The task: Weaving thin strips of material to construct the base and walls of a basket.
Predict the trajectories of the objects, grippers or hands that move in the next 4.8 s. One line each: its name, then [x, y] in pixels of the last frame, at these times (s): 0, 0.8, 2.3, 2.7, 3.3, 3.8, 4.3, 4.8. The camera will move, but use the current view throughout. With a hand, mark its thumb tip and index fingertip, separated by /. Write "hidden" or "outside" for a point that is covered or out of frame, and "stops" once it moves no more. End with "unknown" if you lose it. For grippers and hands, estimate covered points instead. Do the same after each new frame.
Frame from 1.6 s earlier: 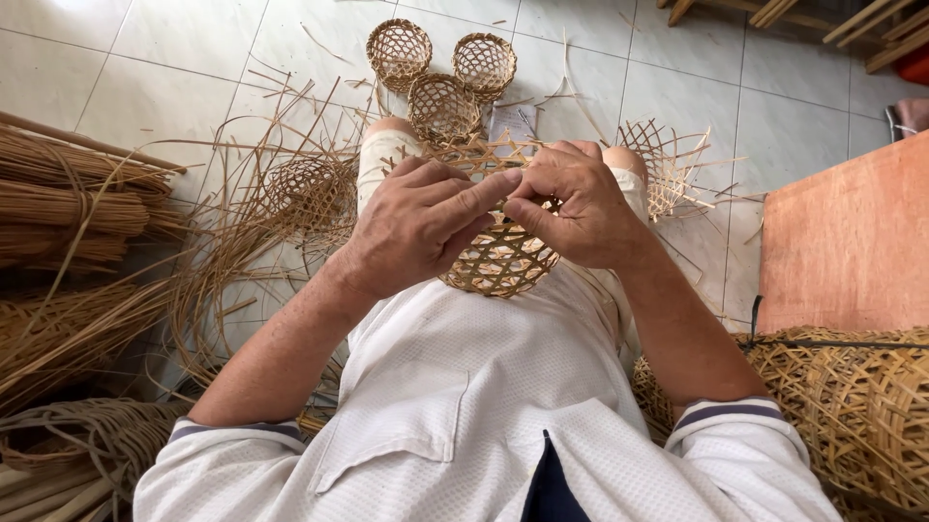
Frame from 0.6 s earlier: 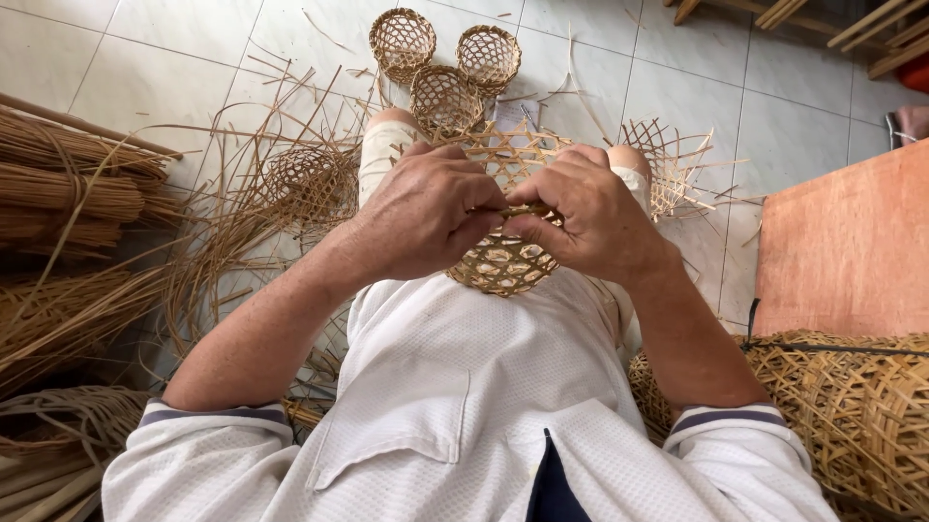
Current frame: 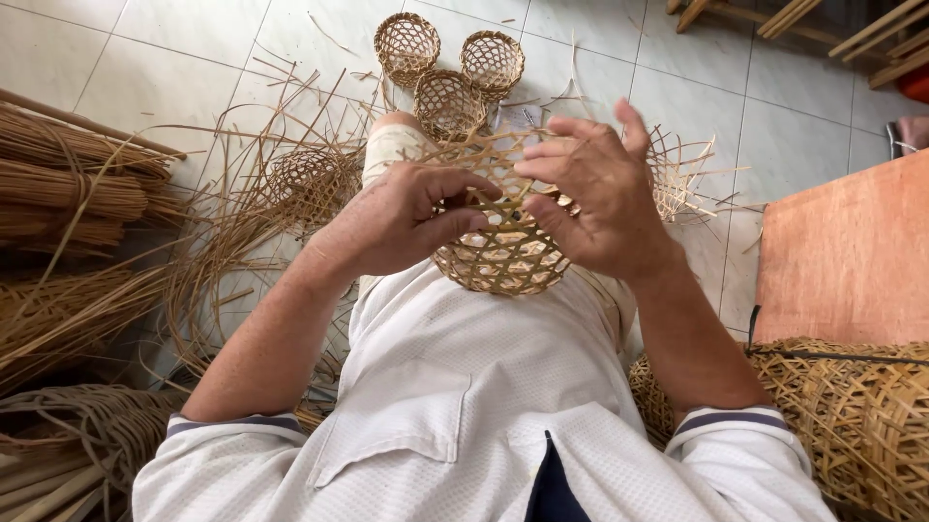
left hand: [488, 220]/[493, 208] [497, 215]/[499, 201] [493, 221]/[490, 205] [492, 218]/[497, 211] [504, 213]/[512, 182] [509, 207]/[511, 178] [512, 235]/[516, 184] [501, 236]/[498, 215]
right hand: [521, 202]/[514, 163] [512, 202]/[523, 216] [516, 200]/[524, 218] [507, 206]/[523, 221] [511, 196]/[526, 207] [513, 190]/[529, 203] [513, 197]/[527, 207] [510, 210]/[519, 209]

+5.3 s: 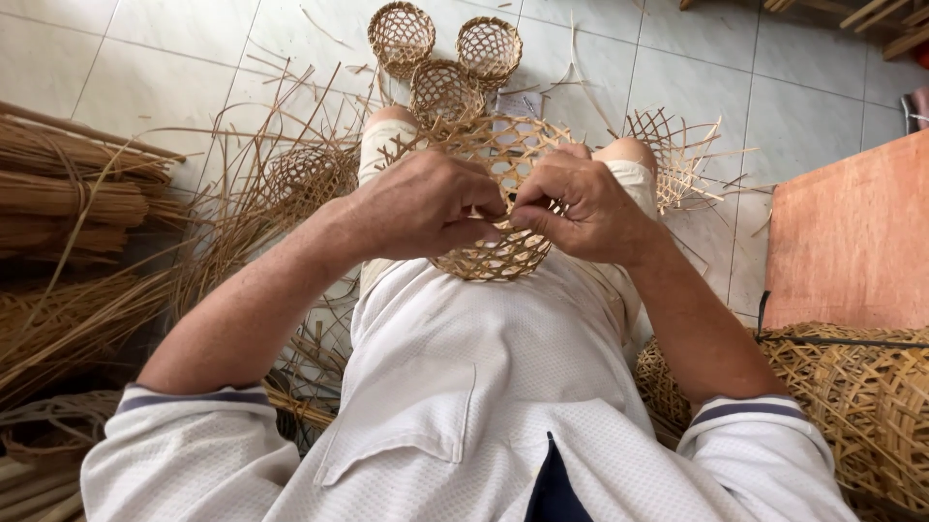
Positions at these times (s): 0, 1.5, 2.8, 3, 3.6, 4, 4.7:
left hand: [499, 231]/[489, 227] [514, 208]/[535, 181] [497, 203]/[507, 174] [493, 207]/[505, 164] [498, 212]/[504, 184] [495, 208]/[487, 203] [500, 212]/[502, 188]
right hand: [505, 220]/[509, 214] [529, 196]/[543, 204] [510, 184]/[511, 186] [501, 189]/[504, 189] [499, 192]/[508, 191] [501, 204]/[515, 177] [506, 209]/[519, 193]

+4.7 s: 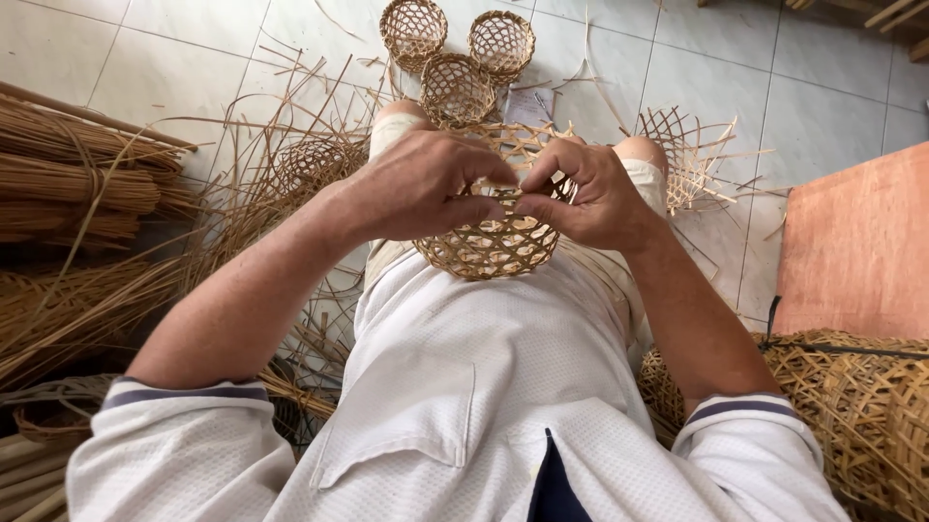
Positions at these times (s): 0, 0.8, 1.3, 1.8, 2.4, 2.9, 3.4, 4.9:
left hand: [505, 211]/[508, 187] [491, 212]/[491, 185] [498, 218]/[507, 189] [500, 204]/[507, 182] [501, 210]/[515, 191] [492, 211]/[504, 199] [486, 217]/[494, 212] [494, 205]/[497, 194]
right hand: [511, 208]/[525, 193] [515, 200]/[505, 190] [507, 204]/[511, 197] [512, 197]/[516, 192] [509, 200]/[516, 200] [499, 204]/[512, 202] [488, 210]/[505, 190] [497, 204]/[506, 184]

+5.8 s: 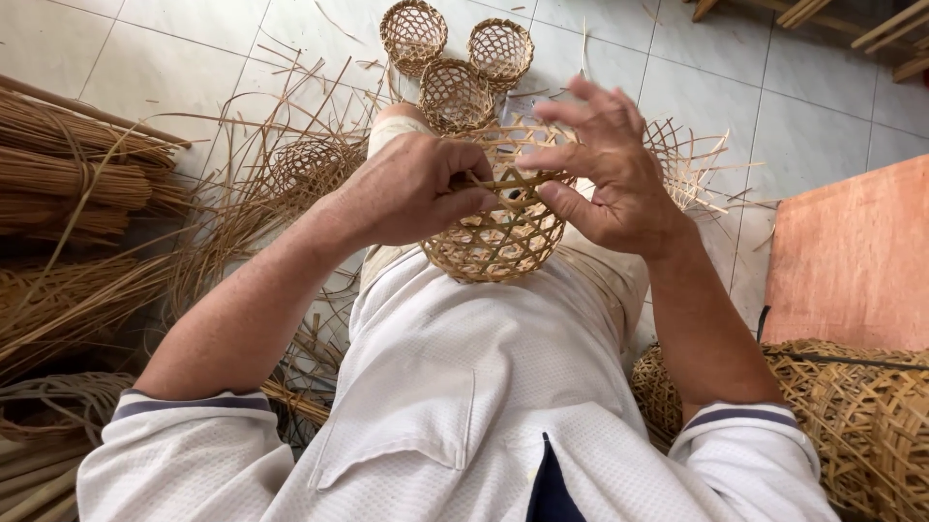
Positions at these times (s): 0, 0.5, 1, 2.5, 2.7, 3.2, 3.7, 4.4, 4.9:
left hand: [500, 202]/[476, 196] [491, 196]/[496, 187] [485, 196]/[501, 195] [488, 213]/[489, 192] [490, 214]/[485, 198] [498, 212]/[486, 212] [473, 196]/[461, 201] [476, 202]/[484, 177] [476, 203]/[488, 188]
right hand: [537, 192]/[523, 165] [513, 183]/[518, 198] [509, 184]/[518, 201] [495, 193]/[508, 204] [496, 196]/[505, 201] [496, 203]/[502, 210] [537, 177]/[523, 150] [499, 181]/[503, 191] [498, 179]/[504, 192]

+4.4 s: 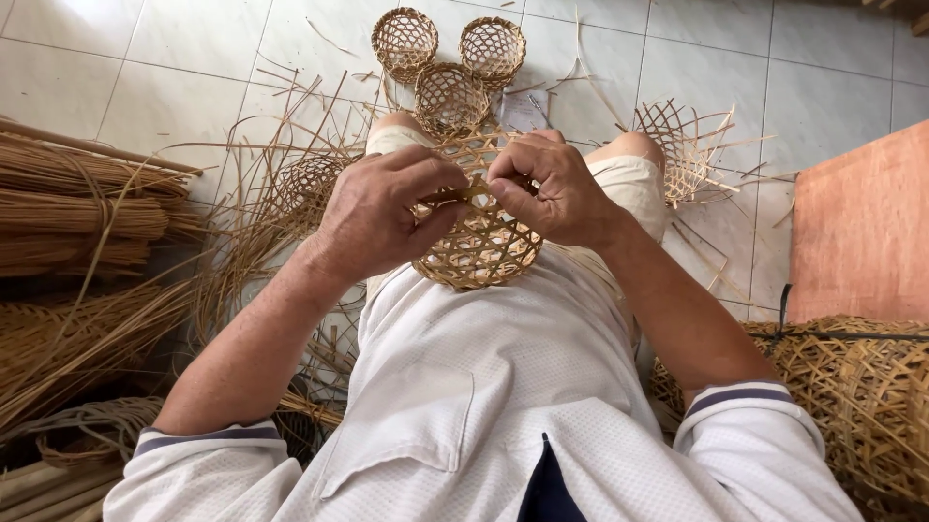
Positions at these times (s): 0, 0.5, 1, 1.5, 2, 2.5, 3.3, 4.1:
left hand: [463, 208]/[469, 183] [464, 209]/[474, 193] [468, 204]/[480, 192] [464, 204]/[479, 185] [467, 207]/[482, 181] [463, 219]/[471, 198] [463, 206]/[461, 216] [452, 218]/[451, 191]
right hand: [486, 184]/[492, 194] [484, 183]/[493, 195] [483, 184]/[491, 195] [483, 185]/[493, 196] [479, 185]/[492, 197] [476, 197]/[489, 202] [475, 203]/[482, 200] [494, 188]/[482, 183]

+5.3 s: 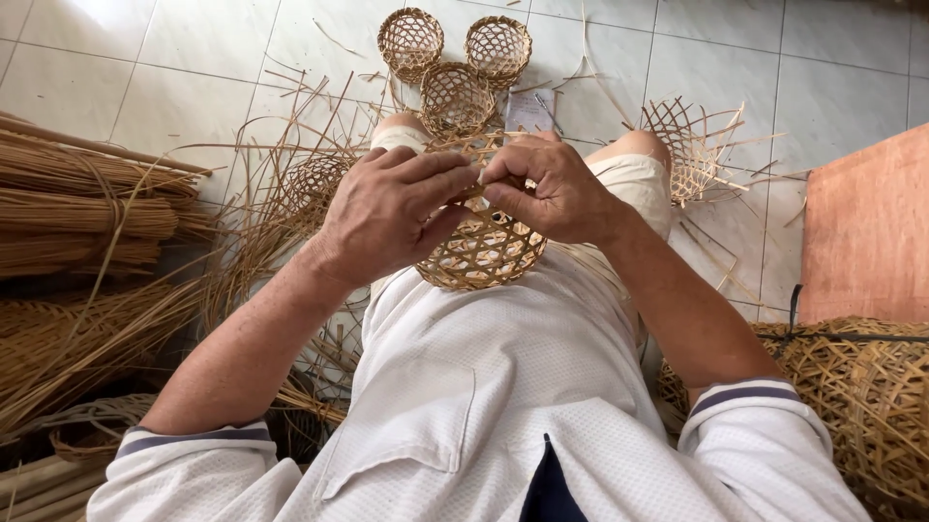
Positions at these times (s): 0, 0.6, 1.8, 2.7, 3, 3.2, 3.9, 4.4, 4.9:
left hand: [471, 210]/[483, 176] [465, 212]/[466, 208] [453, 206]/[453, 195] [467, 206]/[467, 177] [461, 208]/[468, 192] [458, 208]/[462, 207] [452, 216]/[450, 195] [465, 227]/[458, 221] [465, 216]/[471, 198]
right hand: [480, 190]/[487, 194] [477, 199]/[481, 186] [509, 185]/[499, 166] [471, 193]/[486, 196] [470, 198]/[485, 202] [469, 206]/[482, 198] [500, 195]/[500, 179] [488, 201]/[484, 187] [488, 192]/[499, 198]

